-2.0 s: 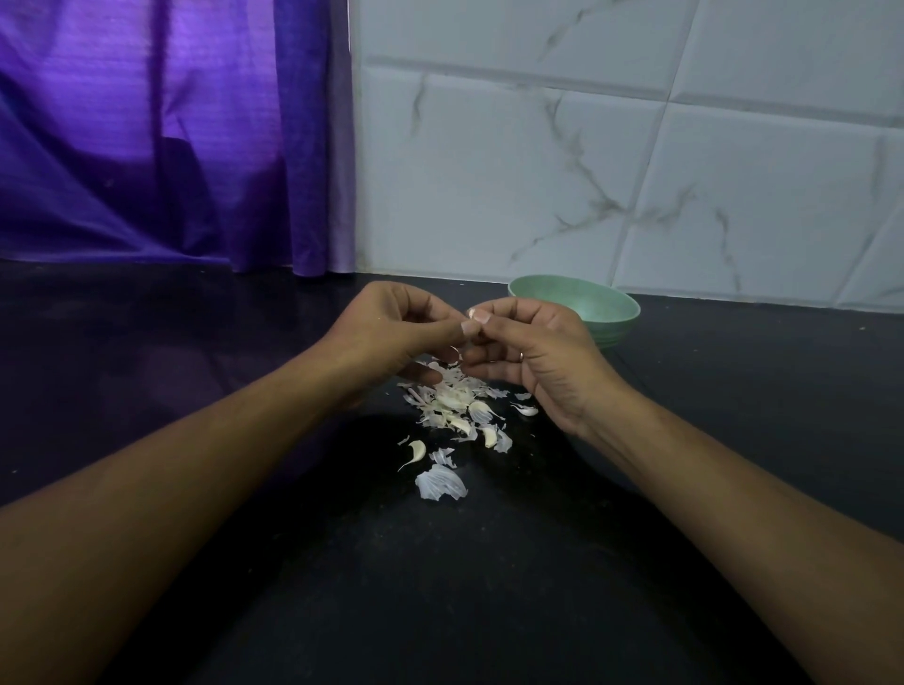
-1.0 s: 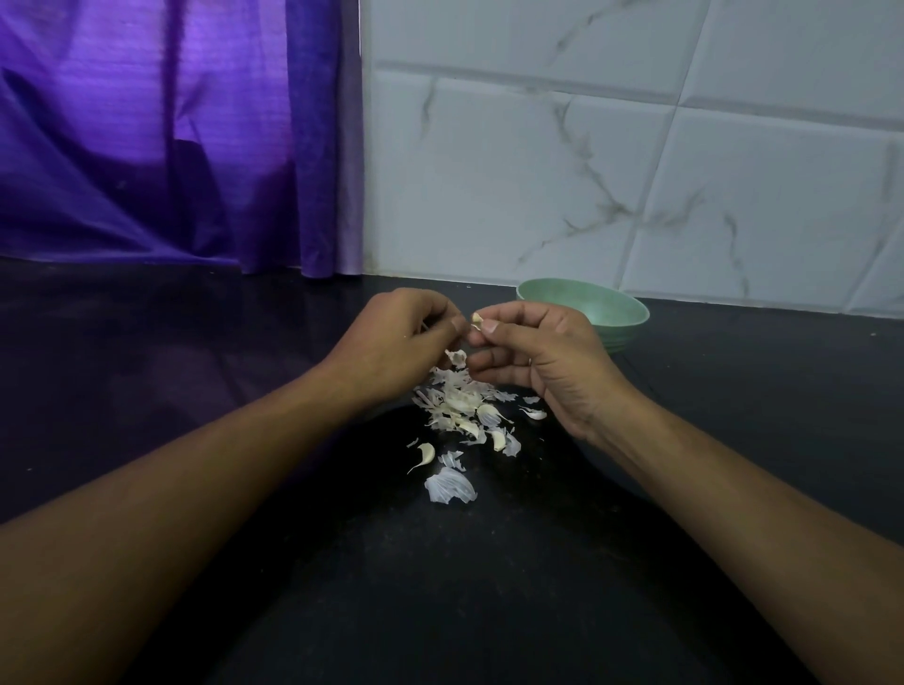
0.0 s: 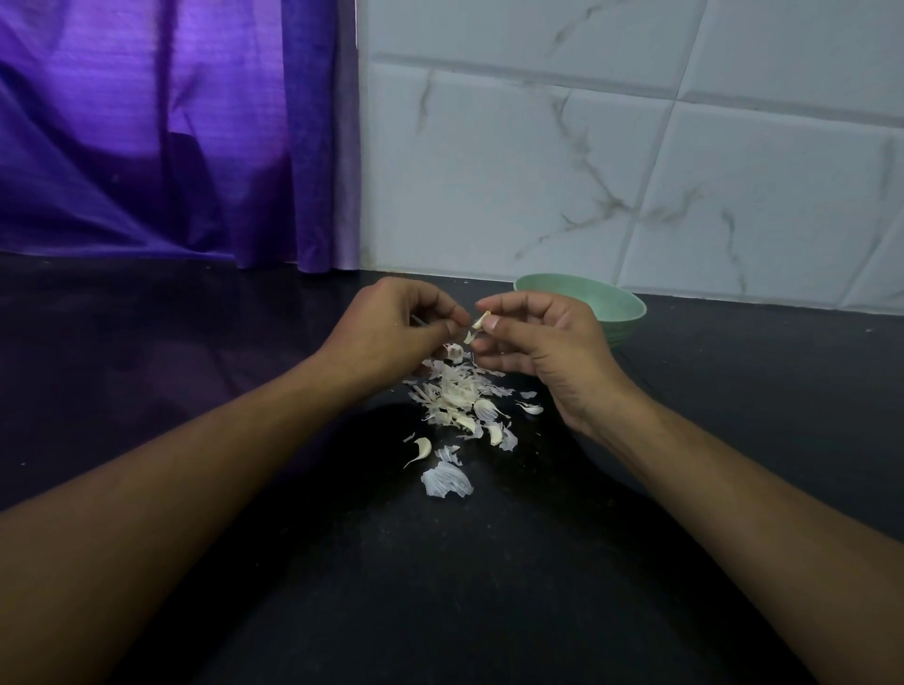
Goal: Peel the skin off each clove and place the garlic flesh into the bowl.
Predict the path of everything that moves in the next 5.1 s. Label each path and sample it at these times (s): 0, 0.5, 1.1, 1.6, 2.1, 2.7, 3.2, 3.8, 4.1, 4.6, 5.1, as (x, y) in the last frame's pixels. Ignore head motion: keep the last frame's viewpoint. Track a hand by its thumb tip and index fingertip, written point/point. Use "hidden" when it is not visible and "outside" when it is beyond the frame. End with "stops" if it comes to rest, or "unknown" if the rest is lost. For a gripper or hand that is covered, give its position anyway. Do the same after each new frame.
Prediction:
small garlic clove: (480, 322) (473, 315) (475, 318) (477, 311) (467, 317) (482, 322) (476, 317) (472, 318) (469, 320) (535, 261) hidden
left hand: (454, 326)/(464, 326) (471, 320)/(466, 315) (468, 316)/(466, 322) (470, 321)/(472, 318) (471, 327)/(468, 330) (469, 329)/(469, 333) (464, 328)/(472, 323) (465, 322)/(461, 331) (460, 323)/(456, 336) (439, 317)/(439, 336) (459, 326)/(436, 344)
right hand: (486, 325)/(482, 314) (481, 323)/(480, 315) (479, 331)/(485, 317) (478, 332)/(486, 320) (474, 328)/(472, 316) (471, 330)/(482, 321) (479, 320)/(486, 311) (481, 327)/(481, 320) (474, 330)/(474, 325) (531, 270)/(548, 259) (571, 275)/(561, 278)

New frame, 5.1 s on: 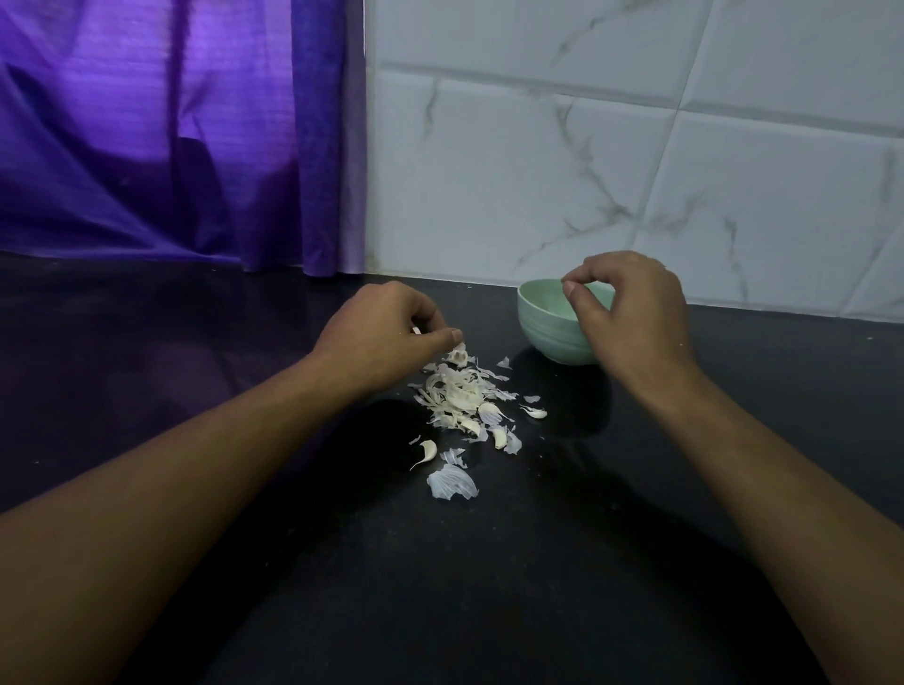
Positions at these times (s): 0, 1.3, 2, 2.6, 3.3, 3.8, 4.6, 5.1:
small garlic clove: (500, 438) (489, 353) (480, 341) (490, 316) (475, 293) (487, 310) (481, 324) (485, 321)
left hand: (464, 330)/(441, 348) (488, 354)/(477, 351) (476, 346)/(473, 339) (488, 324)/(483, 319) (470, 300)/(470, 301) (479, 320)/(481, 316) (472, 323)/(474, 334) (478, 322)/(477, 330)
right hand: (574, 282)/(565, 284) (487, 367)/(494, 352) (490, 352)/(487, 351) (495, 334)/(485, 332) (476, 336)/(478, 347) (488, 318)/(494, 310) (487, 331)/(483, 318) (487, 331)/(488, 316)

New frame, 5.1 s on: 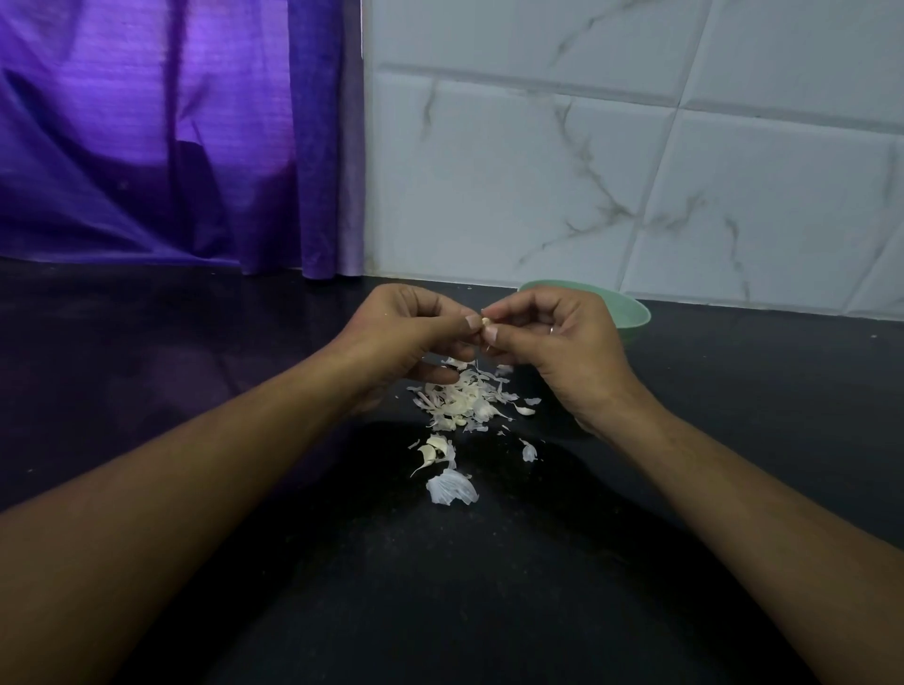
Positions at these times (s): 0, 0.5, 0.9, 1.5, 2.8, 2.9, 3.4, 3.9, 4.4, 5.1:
small garlic clove: (484, 323) (484, 333) (481, 338) (497, 303) (478, 319) (480, 321) (478, 321) (489, 312) (483, 323) (481, 324)
left hand: (478, 325)/(477, 332) (475, 335)/(471, 345) (473, 341)/(470, 350) (445, 334)/(450, 347) (477, 320)/(474, 332) (478, 319)/(474, 333) (471, 328)/(467, 344) (470, 318)/(448, 359) (473, 324)/(473, 332) (478, 330)/(477, 327)
right hand: (487, 334)/(488, 318) (485, 341)/(490, 331) (477, 343)/(486, 334) (496, 312)/(499, 299) (484, 330)/(485, 320) (482, 334)/(485, 319) (483, 326)/(480, 323) (493, 322)/(490, 315) (487, 332)/(483, 323) (484, 341)/(495, 322)

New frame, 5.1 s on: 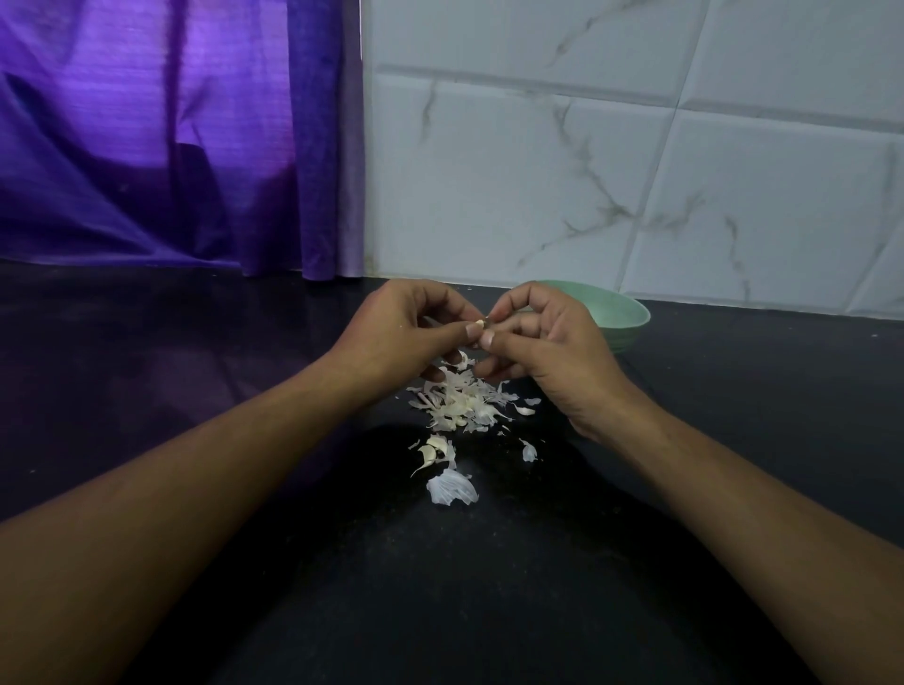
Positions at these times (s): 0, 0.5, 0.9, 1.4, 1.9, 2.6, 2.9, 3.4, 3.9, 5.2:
left hand: (478, 330)/(476, 327) (469, 335)/(469, 323) (478, 336)/(465, 327) (472, 332)/(470, 324) (474, 332)/(467, 313) (471, 344)/(474, 311) (469, 334)/(469, 303) (469, 335)/(463, 312) (477, 347)/(473, 334) (466, 323)/(466, 326)
right hand: (484, 342)/(494, 322) (486, 326)/(477, 329) (484, 333)/(480, 322) (485, 334)/(488, 328) (483, 339)/(480, 331) (473, 351)/(471, 337) (476, 341)/(474, 328) (472, 344)/(480, 335) (480, 353)/(490, 343) (487, 335)/(481, 331)

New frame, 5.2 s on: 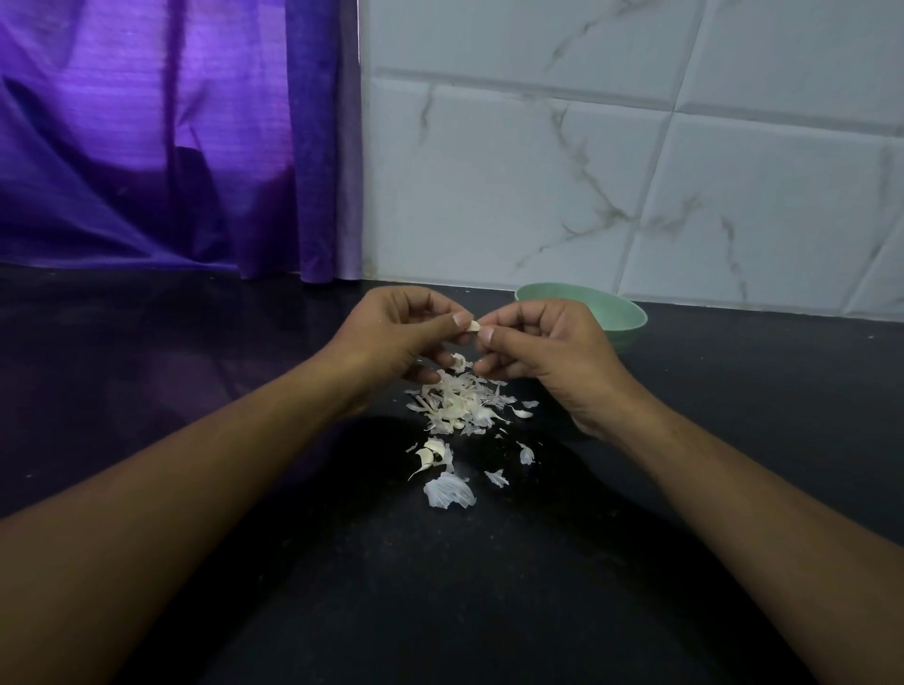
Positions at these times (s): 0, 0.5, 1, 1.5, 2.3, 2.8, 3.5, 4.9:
small garlic clove: (473, 326) (481, 332) (478, 325) (477, 325) (480, 322) (461, 293) (476, 324) (483, 299)
left hand: (463, 325)/(464, 329) (471, 330)/(474, 331) (472, 328)/(483, 323) (475, 327)/(485, 318) (483, 330)/(488, 319) (454, 302)/(468, 293) (474, 332)/(471, 326) (479, 309)/(479, 312)
right hand: (484, 337)/(478, 334) (489, 343)/(487, 342) (487, 336)/(483, 338) (486, 331)/(481, 335) (489, 331)/(482, 335) (504, 315)/(493, 330) (484, 323)/(485, 329) (484, 351)/(480, 352)

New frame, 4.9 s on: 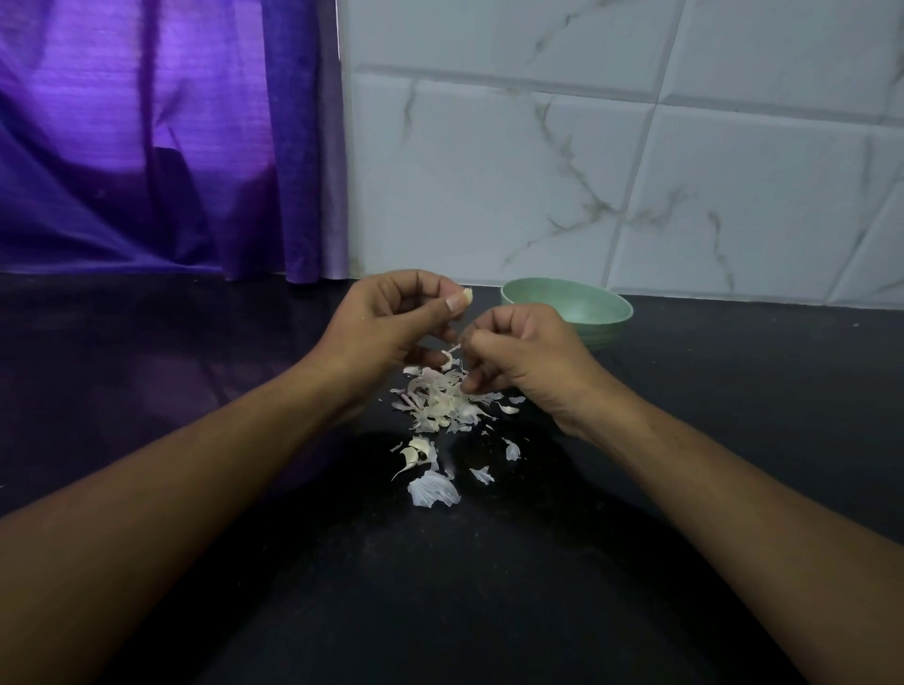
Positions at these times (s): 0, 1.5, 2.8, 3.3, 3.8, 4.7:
small garlic clove: (466, 295) (465, 320) (465, 322) (461, 328) stops
left hand: (461, 306)/(462, 308) (459, 328)/(457, 322) (465, 327)/(458, 328) (451, 322)/(451, 329) (453, 324)/(456, 329) (446, 331)/(438, 342)
right hand: (468, 348)/(464, 349) (469, 327)/(470, 321) (472, 326)/(476, 321) (468, 334)/(472, 323) (471, 332)/(476, 321) (460, 338)/(463, 327)

